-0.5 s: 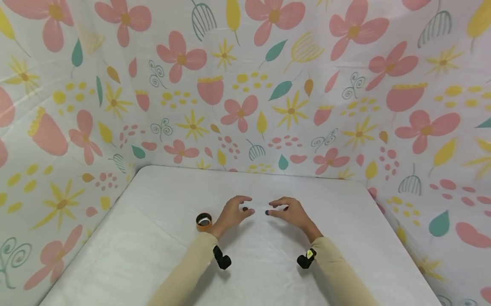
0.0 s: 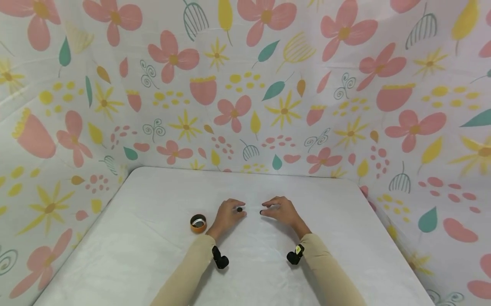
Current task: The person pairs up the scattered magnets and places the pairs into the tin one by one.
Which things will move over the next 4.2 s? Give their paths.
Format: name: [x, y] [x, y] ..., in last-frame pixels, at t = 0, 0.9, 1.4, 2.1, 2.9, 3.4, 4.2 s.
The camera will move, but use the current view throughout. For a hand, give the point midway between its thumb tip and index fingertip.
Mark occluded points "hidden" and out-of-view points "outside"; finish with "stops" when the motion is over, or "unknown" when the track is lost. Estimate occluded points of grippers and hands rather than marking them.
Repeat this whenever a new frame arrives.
small round black magnet: [240, 209] [241, 210] [247, 217] stops
small round black magnet: [262, 212] [261, 211] [259, 214] [254, 217] [253, 218] [249, 216] [249, 215]
left hand: [254, 209] [250, 210] [256, 216] [257, 215] [234, 208] [209, 219] [209, 220]
right hand: [270, 209] [270, 213] [267, 214] [261, 218] [261, 209] [254, 216] [254, 217]

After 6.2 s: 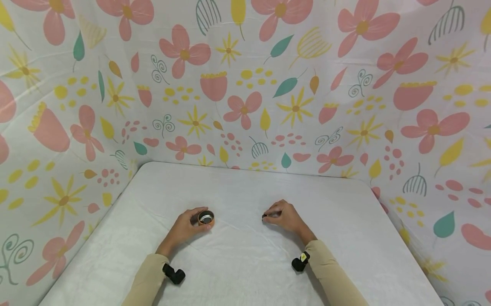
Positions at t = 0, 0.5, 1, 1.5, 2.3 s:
small round black magnet: [264, 215] [261, 213] [247, 206] [221, 204] hidden
small round black magnet: [264, 218] [261, 218] [247, 211] [222, 209] hidden
right hand: [272, 218] [269, 215] [254, 208] [230, 205] [214, 214]

